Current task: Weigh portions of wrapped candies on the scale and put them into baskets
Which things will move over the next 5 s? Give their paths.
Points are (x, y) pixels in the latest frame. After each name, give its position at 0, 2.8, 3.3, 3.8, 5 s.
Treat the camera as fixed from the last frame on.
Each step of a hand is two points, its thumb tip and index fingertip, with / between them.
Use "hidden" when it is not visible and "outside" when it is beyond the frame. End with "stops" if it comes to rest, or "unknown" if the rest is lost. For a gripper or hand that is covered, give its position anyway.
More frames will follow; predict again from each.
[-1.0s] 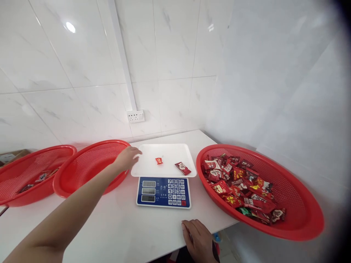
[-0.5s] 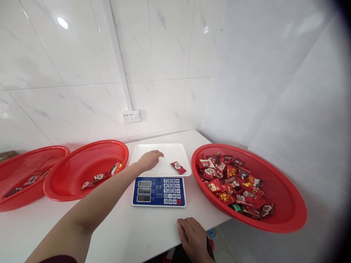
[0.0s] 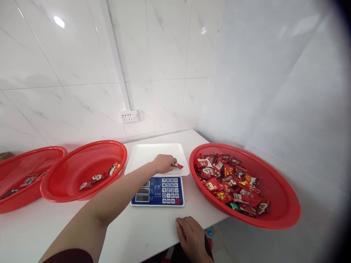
left hand: (172, 166)/(176, 165) (177, 224)/(180, 227) unknown
right hand: (178, 223)/(176, 222) (229, 173)/(231, 163) (194, 157)/(199, 153) (225, 180)/(221, 161) (204, 147)/(204, 152)

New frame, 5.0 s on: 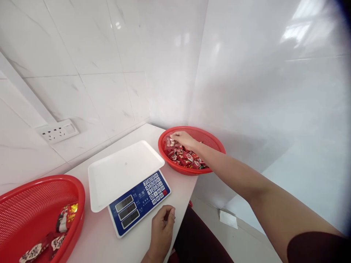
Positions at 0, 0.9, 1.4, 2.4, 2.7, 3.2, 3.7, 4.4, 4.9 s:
square red candy with white label: (172, 140) (123, 155) stops
right hand: (168, 135)/(169, 140) (192, 153)/(186, 147) (189, 156)/(187, 155) (187, 171)/(183, 166) (189, 172)/(183, 165) (192, 161)/(187, 160) (190, 171)/(183, 164) (190, 144)/(189, 143) (171, 141)/(171, 140)

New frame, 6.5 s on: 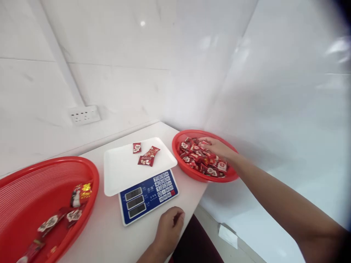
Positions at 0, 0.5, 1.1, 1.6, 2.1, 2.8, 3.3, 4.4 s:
square red candy with white label: (137, 148) (137, 148) (137, 148) (137, 148) (137, 148) (137, 148) (137, 148) (129, 154)
right hand: (201, 145)/(197, 140) (211, 152)/(208, 152) (217, 168)/(210, 153) (205, 169)/(200, 167) (207, 156)/(208, 157) (206, 155)/(203, 147) (186, 147)/(186, 148) (128, 164)/(129, 158)

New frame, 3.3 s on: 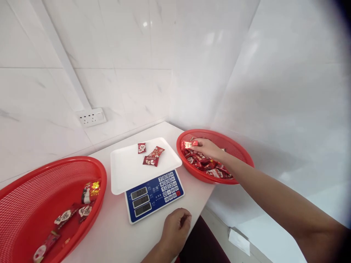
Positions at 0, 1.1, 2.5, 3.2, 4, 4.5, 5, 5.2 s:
square red candy with white label: (142, 148) (134, 155) stops
red candy with gold emblem: (190, 145) hidden (158, 162) stops
left hand: (189, 217)/(193, 220) (187, 219)/(192, 220) (224, 164)/(224, 161) (209, 151)/(210, 146) (131, 185)/(129, 177) (173, 242)/(176, 240) (170, 247)/(174, 242) (170, 248)/(176, 244)
right hand: (191, 147)/(190, 148) (133, 164)/(134, 158) (225, 181)/(222, 182) (226, 182)/(224, 182) unknown

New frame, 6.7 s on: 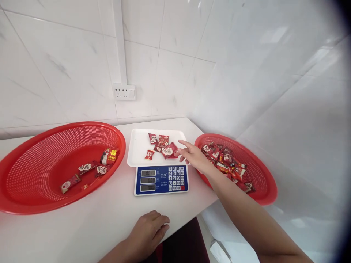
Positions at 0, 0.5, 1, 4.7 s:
dark red candy with white oval: (169, 150) (163, 158) stops
left hand: (165, 225)/(170, 225) (167, 229)/(172, 228) (167, 222)/(172, 221) (33, 156)/(31, 153)
right hand: (179, 149)/(177, 143) (193, 185)/(191, 191) (188, 192)/(186, 198) (186, 198)/(184, 205)

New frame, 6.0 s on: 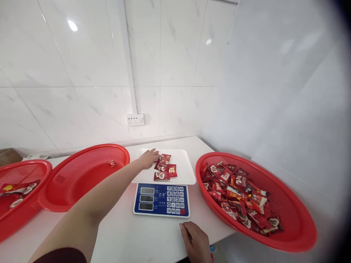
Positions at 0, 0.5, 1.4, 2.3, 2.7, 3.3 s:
oblong dark red candy: (161, 167) (161, 167) (161, 167) (162, 167) (178, 163) (175, 162)
dark red candy with white oval: (161, 175) (161, 175) (161, 175) (159, 174) (174, 169) (171, 166)
left hand: (153, 161)/(161, 158) (165, 157)/(162, 155) (126, 154)/(123, 151) (160, 176)/(164, 164) (179, 167)/(177, 166) (173, 169)/(171, 168)

